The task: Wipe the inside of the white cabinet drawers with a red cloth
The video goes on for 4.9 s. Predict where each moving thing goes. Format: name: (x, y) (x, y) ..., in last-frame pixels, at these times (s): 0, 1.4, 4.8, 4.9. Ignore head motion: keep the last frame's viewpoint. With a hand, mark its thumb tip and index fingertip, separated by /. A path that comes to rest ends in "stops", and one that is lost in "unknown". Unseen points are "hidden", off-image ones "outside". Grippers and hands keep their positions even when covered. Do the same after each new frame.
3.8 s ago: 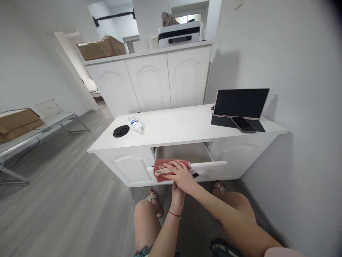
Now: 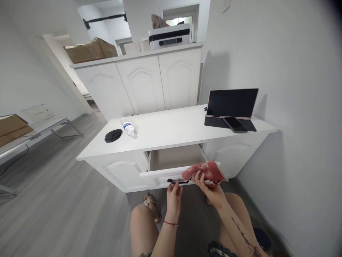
white drawer with black handle: (179, 173) (177, 162) (176, 155) (176, 155)
left hand: (178, 182)/(174, 187) (176, 166)/(171, 171) (175, 175)/(175, 175) (178, 180)/(175, 179)

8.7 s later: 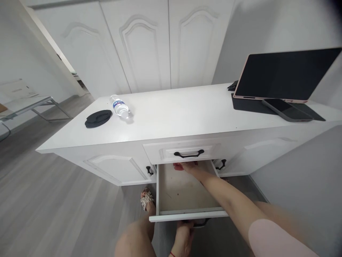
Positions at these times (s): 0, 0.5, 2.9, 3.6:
red patterned cloth: (181, 169) (193, 168) (169, 191) (212, 186)
white drawer with black handle: (190, 206) (190, 205) (193, 187) (190, 187)
left hand: (195, 224)/(190, 217) (194, 223)/(188, 217) (189, 185)/(193, 186) (191, 193)/(186, 196)

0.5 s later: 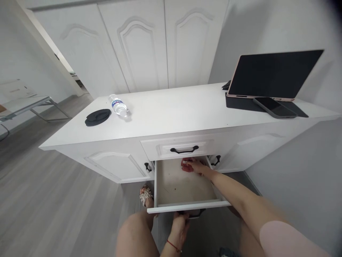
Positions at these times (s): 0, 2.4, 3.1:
red patterned cloth: (189, 165) (166, 186) (206, 181)
white drawer with black handle: (186, 199) (188, 181) (186, 182)
left hand: (190, 215)/(184, 210) (184, 180)/(189, 181) (187, 187)/(182, 191)
right hand: (186, 165)/(187, 163) (167, 195)/(160, 193) (215, 190)/(199, 186)

